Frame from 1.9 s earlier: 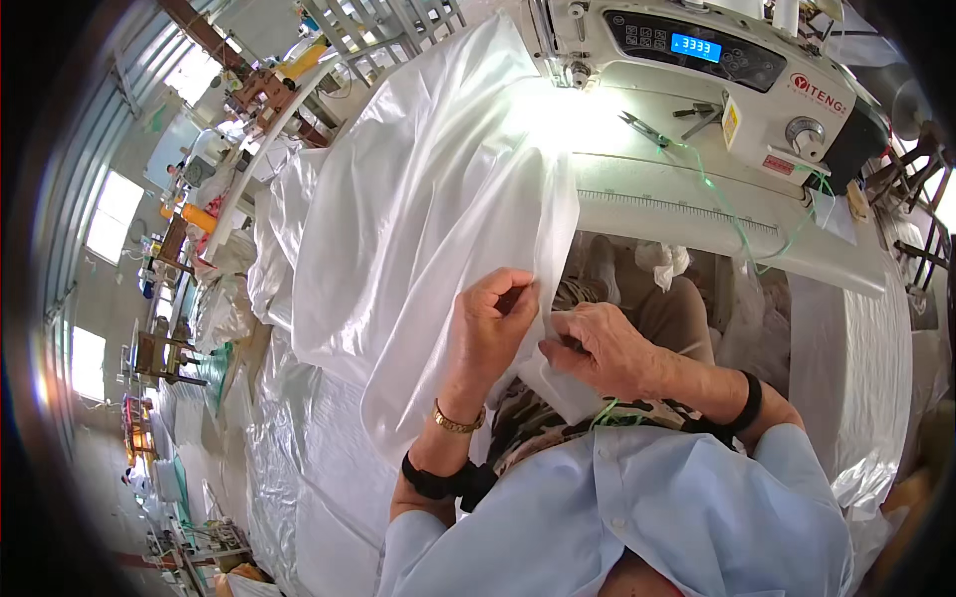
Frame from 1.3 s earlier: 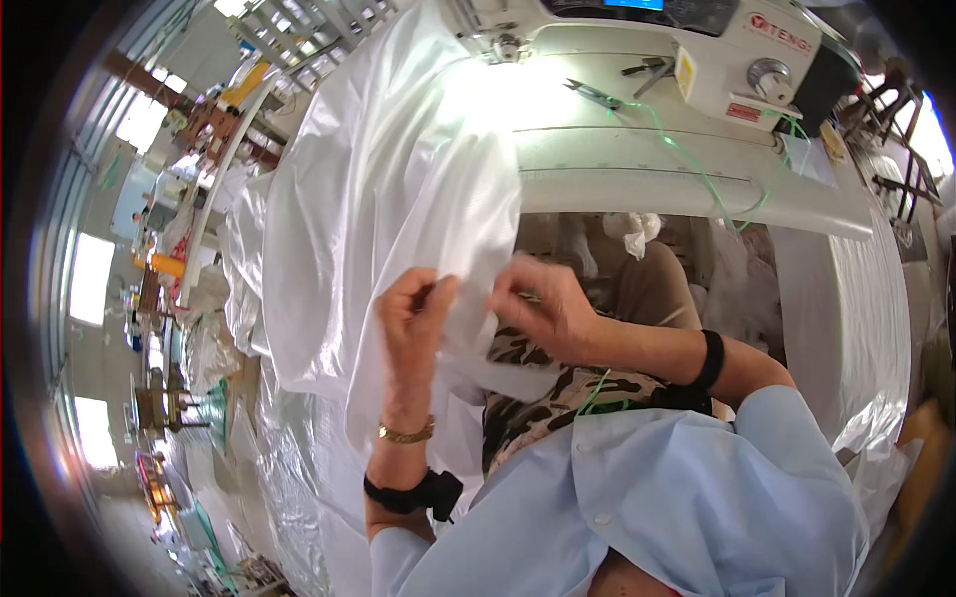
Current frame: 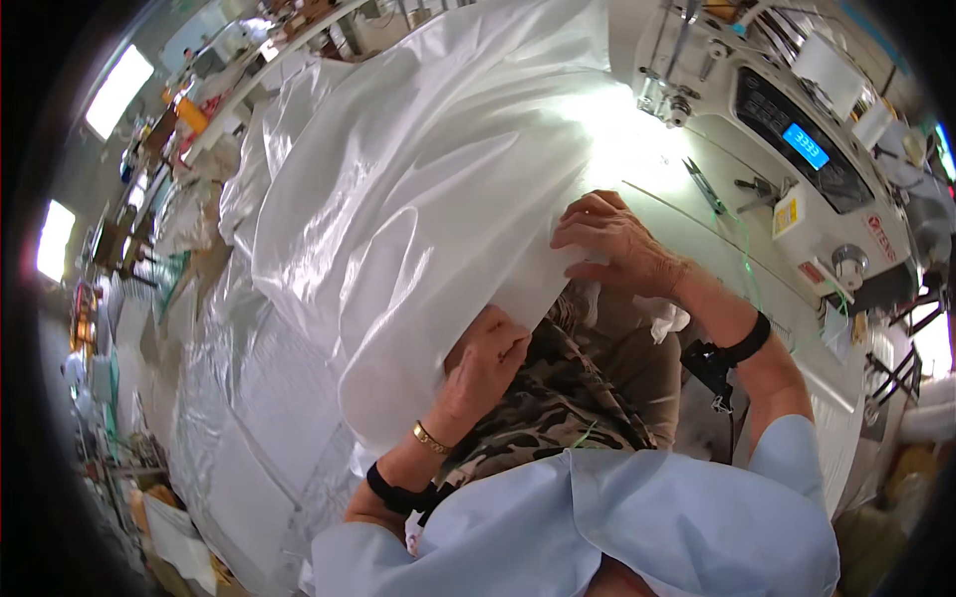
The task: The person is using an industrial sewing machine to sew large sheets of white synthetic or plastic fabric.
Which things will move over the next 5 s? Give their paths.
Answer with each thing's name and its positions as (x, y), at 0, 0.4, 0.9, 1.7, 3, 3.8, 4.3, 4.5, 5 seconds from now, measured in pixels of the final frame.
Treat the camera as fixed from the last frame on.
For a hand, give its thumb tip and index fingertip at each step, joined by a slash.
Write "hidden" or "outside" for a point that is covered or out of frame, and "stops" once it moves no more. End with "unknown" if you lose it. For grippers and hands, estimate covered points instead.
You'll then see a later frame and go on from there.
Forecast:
large white woven plastic sheet: (433, 206) (430, 229) (434, 239) (440, 243) (443, 245) (465, 195) (460, 166) (455, 158) (448, 165)
left hand: (522, 341)/(521, 336) (513, 343)/(518, 322) (530, 344)/(540, 313) (553, 332)/(550, 314) (533, 327)/(546, 305) (551, 317)/(556, 313) (596, 236)/(587, 233) (611, 199)/(601, 203) (625, 196)/(615, 176)
right hand: (567, 269)/(563, 254) (579, 260)/(577, 252) (575, 282)/(579, 266) (572, 315)/(567, 301) (585, 255)/(596, 234) (604, 191)/(631, 172) (613, 186)/(634, 174) (621, 182)/(636, 171) (634, 175)/(641, 156)

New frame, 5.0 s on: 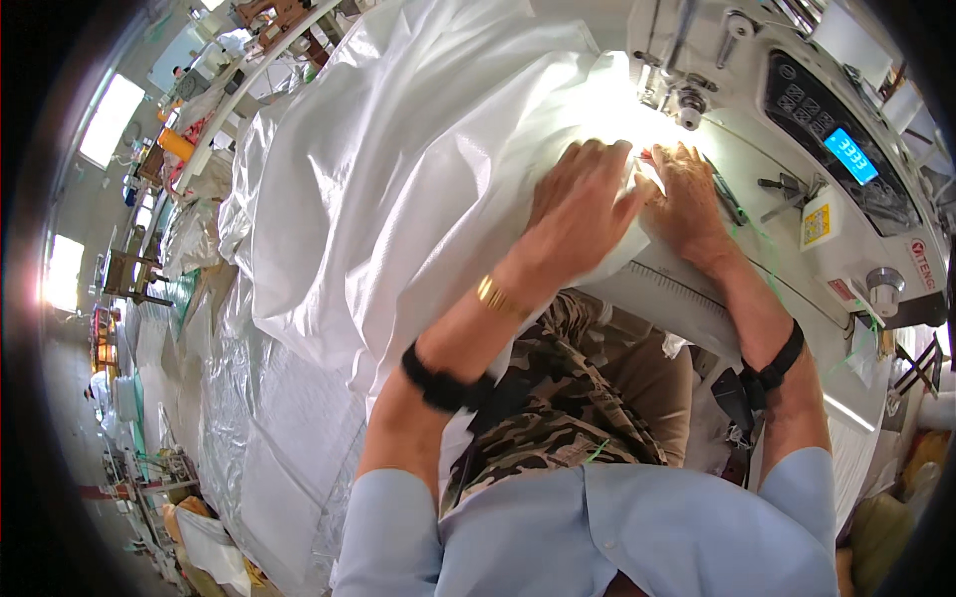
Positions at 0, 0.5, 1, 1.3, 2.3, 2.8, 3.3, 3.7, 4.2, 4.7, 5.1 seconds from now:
large white woven plastic sheet: (421, 187) (434, 191) (425, 206) (417, 234) (424, 243) (427, 228) (424, 239) (388, 261) (383, 274) (407, 170) (415, 206)
left hand: (629, 208)/(616, 183) (442, 365)/(429, 352) (486, 342)/(480, 337) (390, 420)/(389, 429) (530, 337)/(531, 321) (558, 334)/(549, 336) (564, 355)/(557, 349) (567, 353)/(562, 350) (572, 355)/(569, 359) (551, 240)/(524, 246) (525, 357)/(530, 349)
right hand: (640, 177)/(648, 153) (619, 204)/(627, 198) (620, 252)/(630, 257) (638, 296)/(635, 301) (574, 380)/(595, 358) (499, 385)/(487, 366) (626, 353)/(649, 343) (583, 354)/(587, 351) (575, 364)/(575, 358) (472, 228)/(470, 216) (457, 385)/(451, 358)

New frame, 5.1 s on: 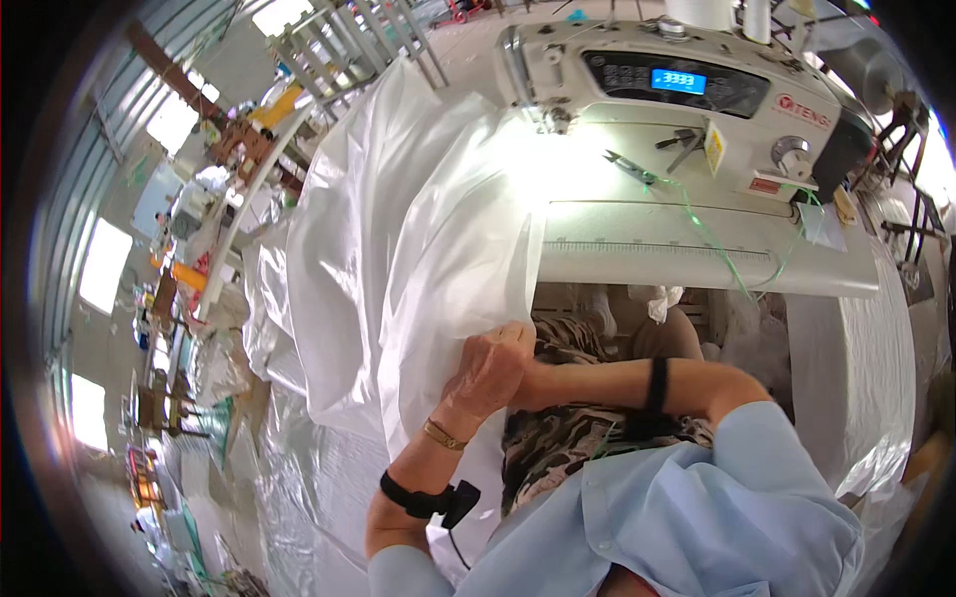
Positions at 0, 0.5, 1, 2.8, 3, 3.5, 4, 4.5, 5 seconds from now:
large white woven plastic sheet: (411, 261) (402, 298) (429, 315) (451, 338) stops
left hand: (523, 345)/(525, 338) (528, 348)/(526, 333) (522, 351)/(550, 336) (526, 342)/(529, 367) (524, 341)/(522, 373) (514, 336)/(515, 375) (508, 335)/(519, 377) (515, 335)/(525, 367) (530, 342)/(543, 369)
right hand: (482, 395)/(471, 374) (547, 318)/(533, 314) (558, 320)/(547, 314) (558, 323)/(537, 321) (555, 325)/(536, 322) (549, 322)/(539, 322) (553, 324)/(542, 326) (553, 322)/(544, 325) (558, 330)/(542, 324)

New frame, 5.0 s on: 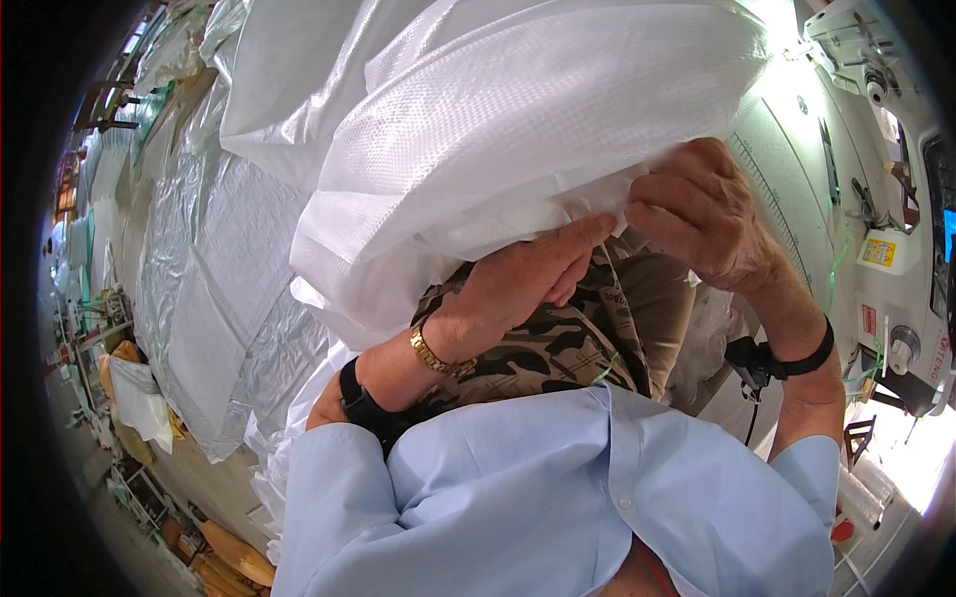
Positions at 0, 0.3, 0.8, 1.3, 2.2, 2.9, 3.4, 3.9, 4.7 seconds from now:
large white woven plastic sheet: (475, 122) (472, 125) (482, 120) (474, 60) outside outside outside outside outside
left hand: (604, 218)/(592, 269) (605, 219)/(618, 248) (638, 332)/(641, 332) (590, 234)/(617, 220) (615, 221)/(621, 223) (652, 250)/(665, 254) (690, 177)/(694, 179) (728, 115)/(741, 121) (740, 96)/(733, 91)
right hand: (643, 232)/(642, 215) (635, 228)/(639, 216) (650, 233)/(640, 224) (657, 226)/(671, 214) (666, 161)/(692, 150) (715, 106)/(748, 92) (708, 124)/(742, 88) (735, 117)/(742, 92) (757, 110)/(755, 87)

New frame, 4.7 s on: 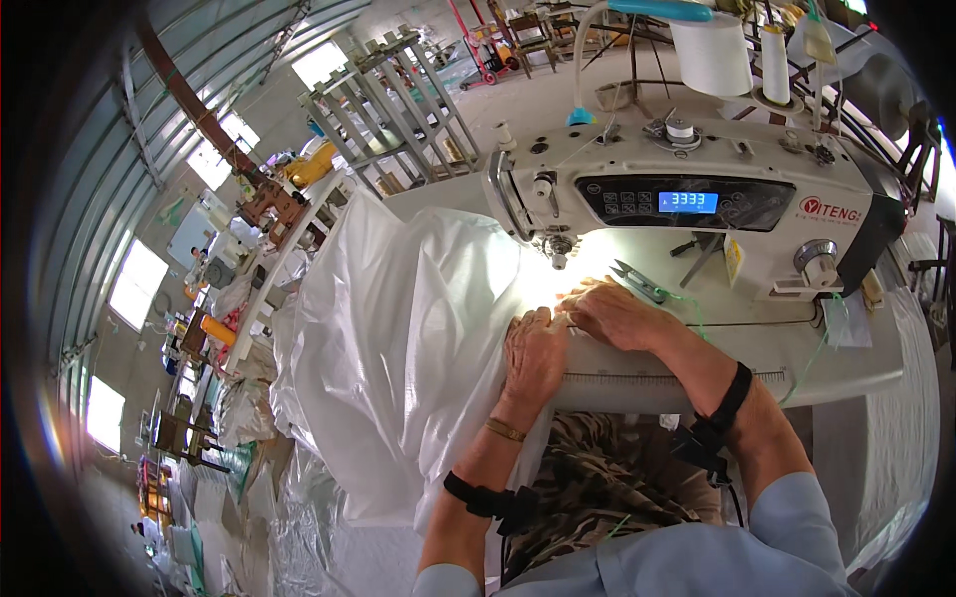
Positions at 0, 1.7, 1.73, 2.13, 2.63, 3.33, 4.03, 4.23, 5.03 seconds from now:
large white woven plastic sheet: (403, 343) (433, 355) (433, 355) (433, 345) (418, 344) (407, 347) (413, 348) (410, 353) (402, 355)
left hand: (558, 326)/(556, 325) (556, 381)/(555, 374) (555, 380)/(556, 370) (555, 373)/(558, 360) (556, 342)/(550, 338) (561, 310)/(554, 318) (557, 318)/(551, 320) (555, 331)/(551, 330) (548, 300)/(545, 302)
right hand: (575, 318)/(564, 305) (575, 316)/(560, 322) (575, 316)/(560, 323) (577, 322)/(563, 322) (576, 326)/(574, 322) (570, 291)/(580, 287) (571, 256)/(580, 246) (573, 258)/(580, 247) (601, 268)/(607, 246)

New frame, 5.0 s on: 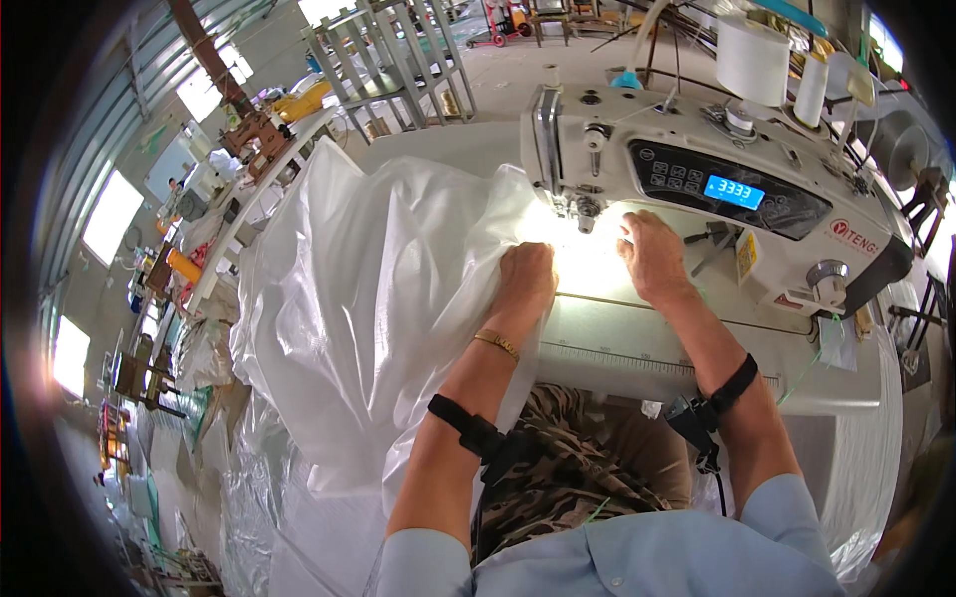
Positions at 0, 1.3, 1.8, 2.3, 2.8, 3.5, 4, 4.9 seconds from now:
large white woven plastic sheet: (381, 306) (380, 311) (371, 315) (364, 331) (387, 364) (409, 378) outside (875, 493)
dark metal thread snips: hidden (586, 264) (567, 267) (612, 266) (657, 265) stops
left hand: (547, 266)/(543, 267) (529, 274)/(529, 269) (530, 270)/(528, 267) (542, 278)/(533, 269) (321, 457)/(297, 468) (399, 442)/(413, 411) outside/(546, 547) outside/(734, 482)
right hand: (610, 242)/(619, 220) (578, 268)/(584, 255) (575, 269)/(579, 265) (582, 274)/(585, 237) (472, 253)/(496, 196) (496, 511)/(467, 431) outside unknown

